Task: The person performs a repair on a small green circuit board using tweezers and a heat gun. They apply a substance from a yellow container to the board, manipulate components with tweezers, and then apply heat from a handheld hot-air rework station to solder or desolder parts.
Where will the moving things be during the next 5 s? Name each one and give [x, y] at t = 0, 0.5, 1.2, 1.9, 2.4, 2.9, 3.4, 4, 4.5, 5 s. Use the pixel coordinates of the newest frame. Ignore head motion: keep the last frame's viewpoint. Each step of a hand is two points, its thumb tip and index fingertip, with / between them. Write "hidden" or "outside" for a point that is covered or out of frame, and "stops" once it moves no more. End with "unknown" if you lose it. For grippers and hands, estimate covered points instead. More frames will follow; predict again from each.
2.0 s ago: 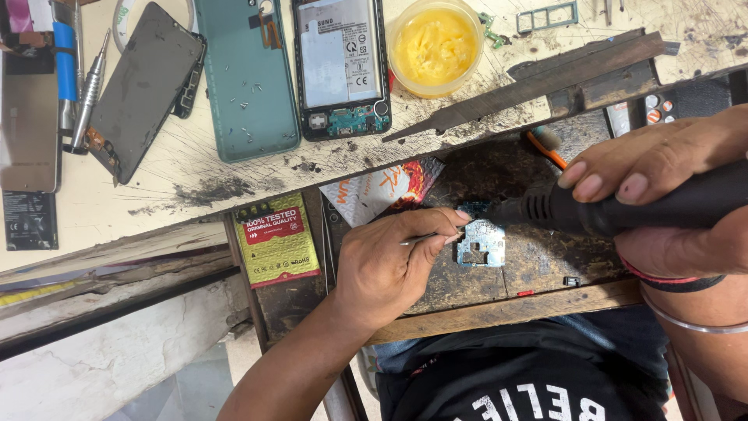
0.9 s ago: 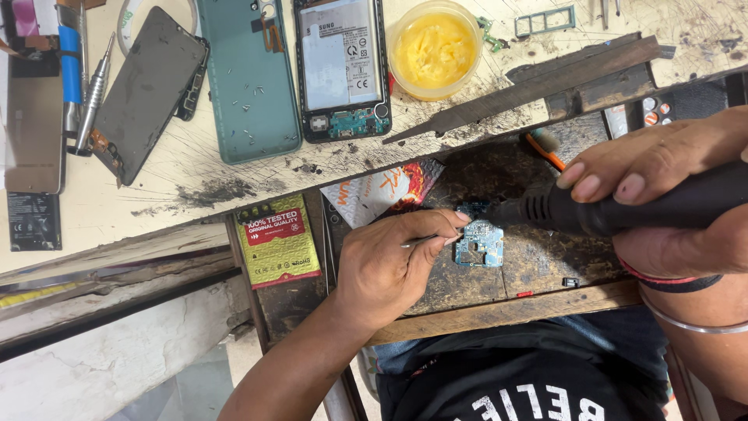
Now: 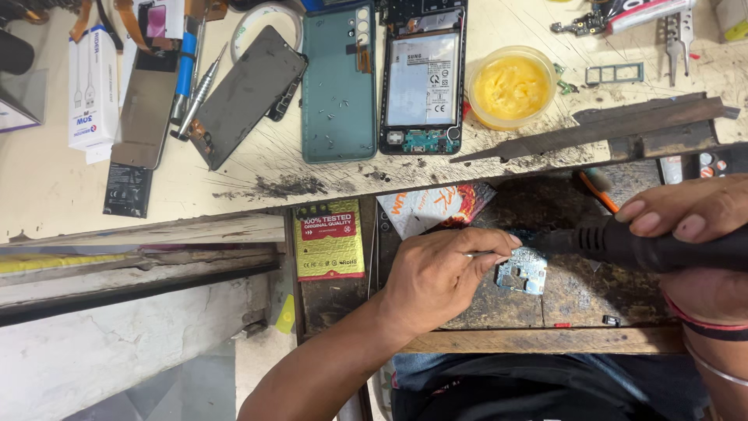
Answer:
black hot-air gun: [654, 246] [657, 246] [675, 256] stops
right hand: outside/[689, 244] outside/[688, 241] outside/[691, 235] outside/[696, 245] outside/[693, 245] outside/[692, 242] outside/[697, 245] [697, 232]/[691, 247] [729, 253]/[694, 247] outside/[693, 244]

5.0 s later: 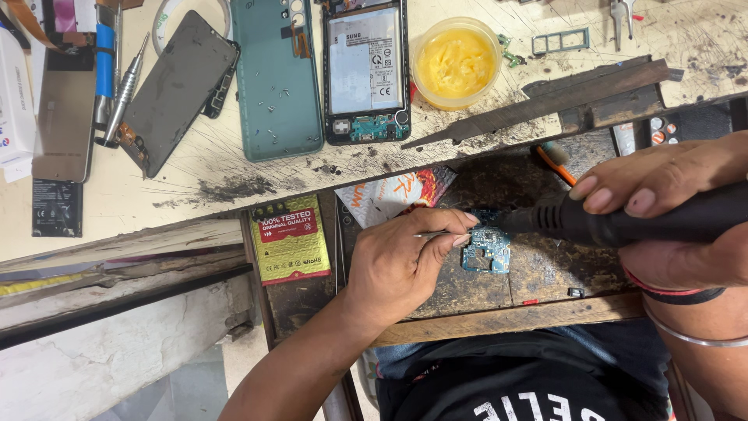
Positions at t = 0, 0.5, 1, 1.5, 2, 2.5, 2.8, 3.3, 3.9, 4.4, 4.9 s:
right hand: [719, 212]/[652, 203] [737, 222]/[647, 204] [736, 229]/[647, 208] [742, 239]/[646, 213] [693, 215]/[644, 204] [718, 222]/[642, 209] [746, 244]/[643, 207] [737, 231]/[644, 210] [715, 235]/[646, 211] [688, 227]/[643, 207] [738, 238]/[650, 209]

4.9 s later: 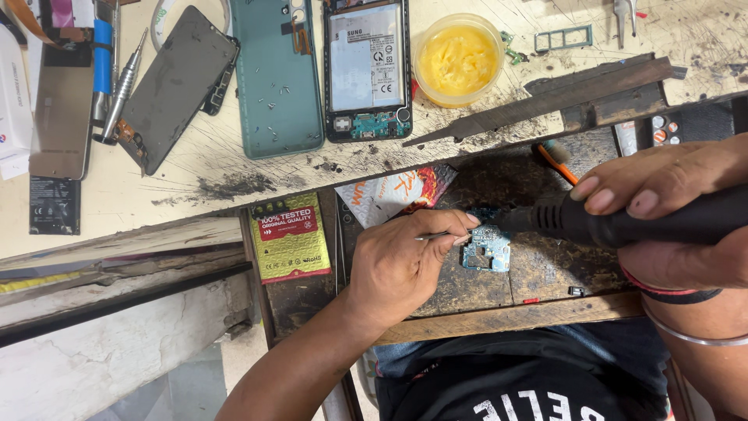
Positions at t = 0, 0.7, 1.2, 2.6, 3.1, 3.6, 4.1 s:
right hand: [743, 237]/[653, 207] [702, 218]/[646, 209] [734, 227]/[653, 206] [737, 237]/[651, 206] [647, 208]/[656, 207] [737, 229]/[653, 210] [718, 216]/[649, 205]

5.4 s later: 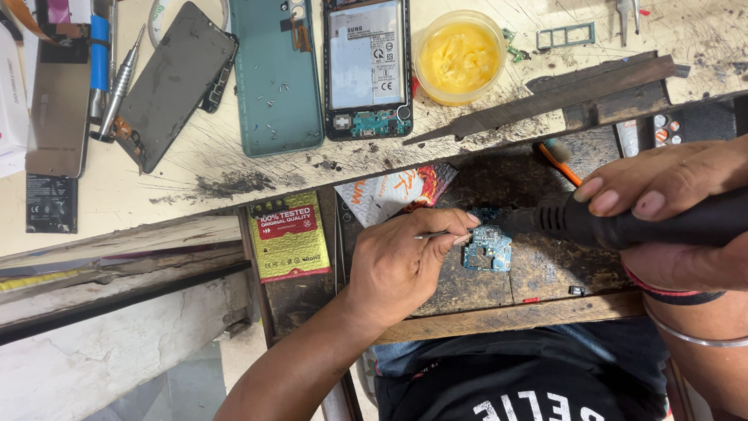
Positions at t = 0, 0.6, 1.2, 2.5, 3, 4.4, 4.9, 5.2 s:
right hand: [699, 226]/[650, 210] [701, 228]/[652, 209] [656, 228]/[646, 212] [615, 229]/[654, 214] [710, 218]/[658, 204] [737, 214]/[668, 202] [615, 243]/[649, 220] [619, 232]/[649, 220]

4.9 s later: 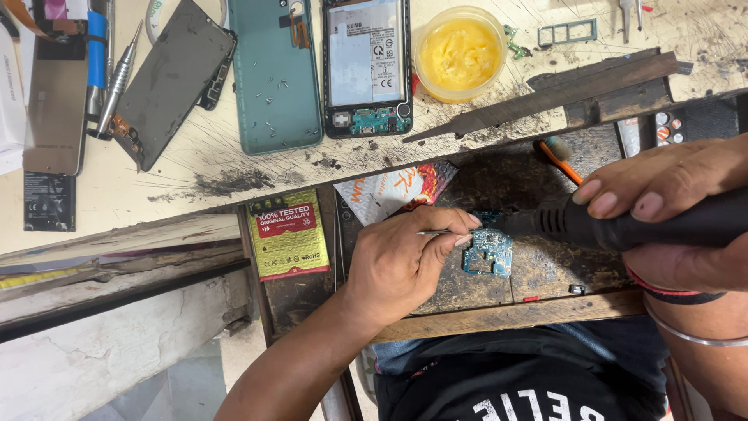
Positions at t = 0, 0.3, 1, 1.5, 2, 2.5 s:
right hand: [617, 242]/[651, 219] [621, 231]/[651, 218] [722, 227]/[656, 213] [684, 231]/[649, 215] [624, 225]/[655, 211] [735, 226]/[670, 210]

